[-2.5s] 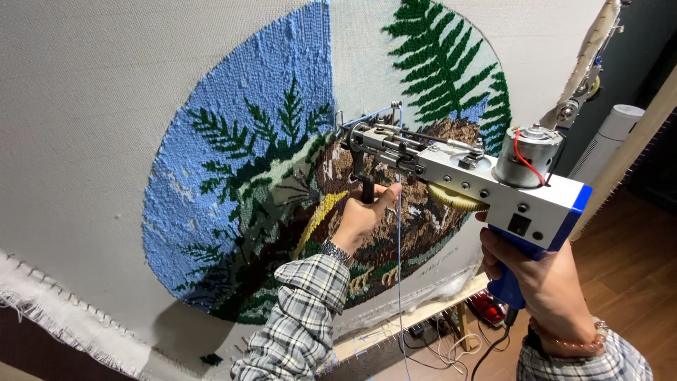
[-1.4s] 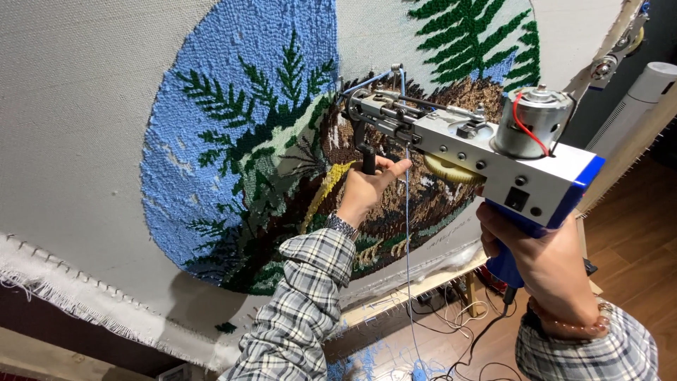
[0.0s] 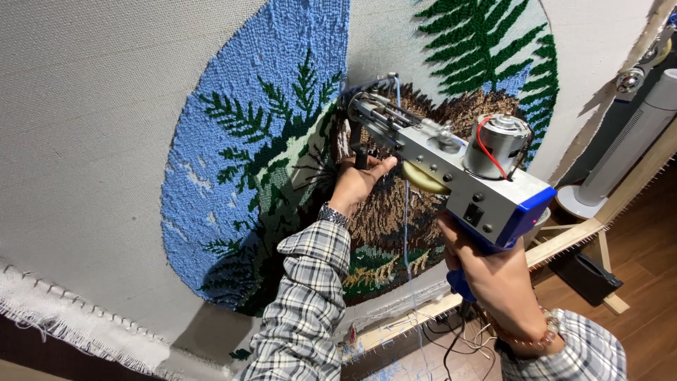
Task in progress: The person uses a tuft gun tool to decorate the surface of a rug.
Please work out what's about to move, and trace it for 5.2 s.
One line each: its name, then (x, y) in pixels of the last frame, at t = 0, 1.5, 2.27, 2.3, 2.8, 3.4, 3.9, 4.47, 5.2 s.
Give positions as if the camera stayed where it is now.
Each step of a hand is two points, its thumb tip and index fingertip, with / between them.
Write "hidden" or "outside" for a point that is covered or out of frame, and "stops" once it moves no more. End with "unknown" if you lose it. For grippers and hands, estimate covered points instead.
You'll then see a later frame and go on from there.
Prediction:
silver and blue tufting gun: (457, 178) (465, 150) (528, 161) (533, 161) (543, 168) (535, 179) (508, 189) (483, 186) (450, 185)
left hand: (394, 162)/(388, 170) (393, 134)/(394, 143) (420, 177)/(434, 172) (422, 177)/(435, 174) (418, 182)/(433, 164) (331, 109)/(330, 106) (396, 182)/(402, 164) (391, 186)/(396, 175) (382, 174)/(385, 178)
right hand: (450, 241)/(456, 212) (459, 226)/(448, 207) (522, 224)/(526, 222) (527, 225)/(526, 223) (540, 237)/(519, 212) (535, 250)/(524, 225) (512, 254)/(503, 227) (486, 255)/(487, 239) (448, 247)/(451, 239)

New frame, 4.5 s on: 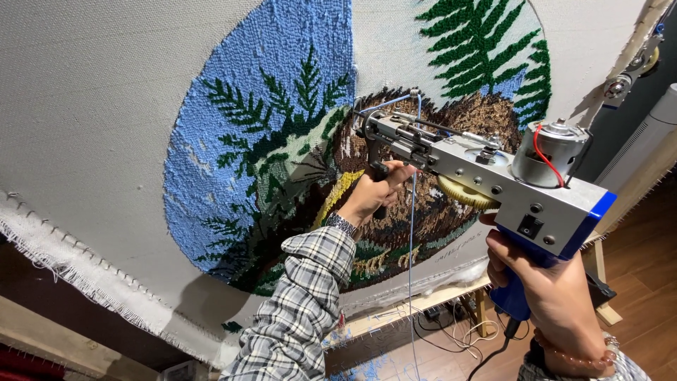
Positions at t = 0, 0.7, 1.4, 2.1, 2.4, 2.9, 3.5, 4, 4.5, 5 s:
silver and blue tufting gun: (495, 180) (462, 176) (445, 173) (454, 173) (461, 172) (458, 172) (459, 167) (469, 167) (478, 150) (503, 153)
left hand: (403, 176)/(408, 166) (394, 164)/(397, 168) (383, 160)/(381, 159) (392, 158)/(393, 155) (395, 156)/(360, 175) (393, 149)/(397, 147) (392, 151)/(393, 143) (397, 140)/(399, 150) (402, 123)/(409, 119) (403, 152)/(420, 135)
right hand: (493, 245)/(495, 231) (456, 236)/(459, 228) (421, 221)/(422, 227) (425, 220)/(428, 227) (430, 220)/(441, 235) (434, 232)/(438, 247) (450, 253)/(452, 220) (456, 253)/(455, 218) (457, 225)/(452, 226) (487, 214)/(482, 210)

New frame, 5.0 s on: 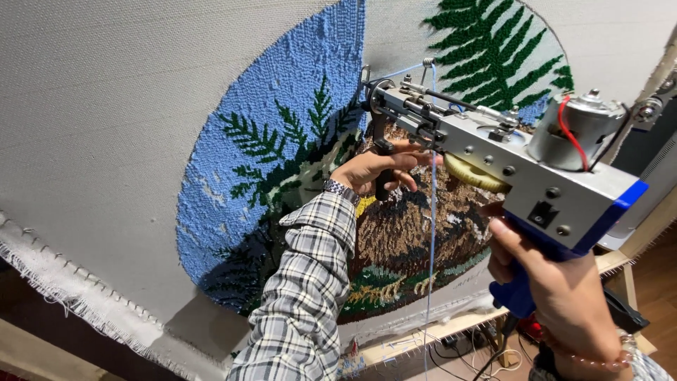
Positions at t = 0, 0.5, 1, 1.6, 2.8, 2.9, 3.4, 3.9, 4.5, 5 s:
silver and blue tufting gun: (510, 167) (555, 182) (561, 196) (565, 211) (526, 211) (520, 212) (510, 207) (491, 196) (440, 204) (465, 201)
left hand: (411, 166)/(428, 150) (439, 183)/(460, 164) (448, 186)/(459, 184) (447, 200)/(460, 187) (409, 202)/(422, 182) (423, 205)/(433, 195) (422, 206)/(427, 197) (416, 199)/(420, 191) (389, 181)/(393, 175) (399, 183)/(393, 192)
right hand: (495, 228)/(490, 224) (542, 257)/(547, 251) (542, 273)/(570, 291) (587, 295)/(545, 299) (519, 278)/(527, 275) (516, 278)/(520, 281) (504, 269)/(513, 272) (482, 257)/(493, 259) (426, 269)/(436, 243) (438, 253)/(443, 270)

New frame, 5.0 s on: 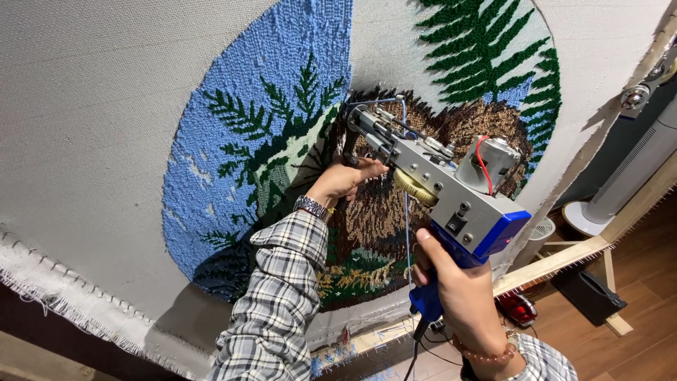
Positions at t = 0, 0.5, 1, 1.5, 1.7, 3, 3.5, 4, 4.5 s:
silver and blue tufting gun: (446, 184) (469, 180) (475, 176) (479, 173) (480, 175) (493, 156) (538, 165) (580, 196) (568, 196)
left hand: (384, 168)/(379, 180) (400, 160)/(397, 161) (410, 161)/(406, 160) (408, 153)/(409, 157) (408, 158)/(410, 156) (412, 136)/(416, 131) (429, 164)/(441, 163) (443, 177)/(464, 164) (356, 129)/(368, 125)
right hand: (420, 233)/(425, 250) (441, 229)/(439, 233) (463, 241)/(461, 233) (471, 246)/(462, 237) (471, 253)/(470, 230) (482, 229)/(478, 201) (530, 236)/(527, 214) (569, 262)/(539, 239) (562, 261)/(549, 267)

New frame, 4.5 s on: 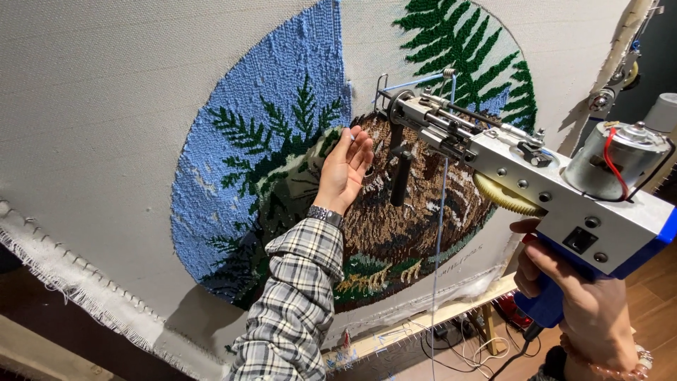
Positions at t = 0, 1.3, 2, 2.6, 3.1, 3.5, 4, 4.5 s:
silver and blue tufting gun: (540, 188) (486, 194) (422, 191) (440, 185) (444, 185) (452, 183) (454, 183) (465, 172)
left hand: (346, 133)/(359, 129) (412, 187)/(413, 183) (370, 177)/(369, 165) (383, 165)/(384, 167) (388, 163)/(387, 165) (391, 161)/(394, 154) (395, 158)/(397, 156) (398, 148)/(396, 154)
right hand: (537, 249)/(525, 255) (481, 248)/(484, 251) (403, 253)/(412, 233) (413, 229)/(418, 235) (431, 246)/(436, 223) (436, 243)/(436, 240) (445, 250)/(449, 227) (453, 238)/(453, 218)

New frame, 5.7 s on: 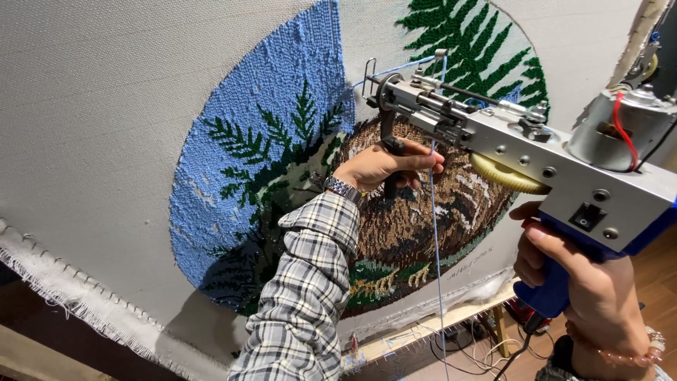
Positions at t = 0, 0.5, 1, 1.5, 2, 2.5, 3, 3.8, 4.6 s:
silver and blue tufting gun: (545, 164) (542, 175) (534, 178) (534, 185) (513, 186) (498, 181) (437, 175) (443, 174) (449, 176)
left hand: (431, 164)/(440, 163) (385, 152)/(379, 147) (342, 125)/(341, 119) (383, 159)/(383, 160) (428, 179)/(430, 176) (422, 177)/(422, 177) (391, 167)/(390, 157) (385, 159)/(396, 157) (390, 156)/(395, 149)
right hand: (534, 226)/(512, 218) (535, 239)/(525, 250) (529, 240)/(516, 238) (530, 251)/(538, 258) (509, 249)/(501, 243) (494, 240)/(497, 243) (426, 242)/(424, 229) (425, 227)/(429, 215) (438, 245)/(436, 221)

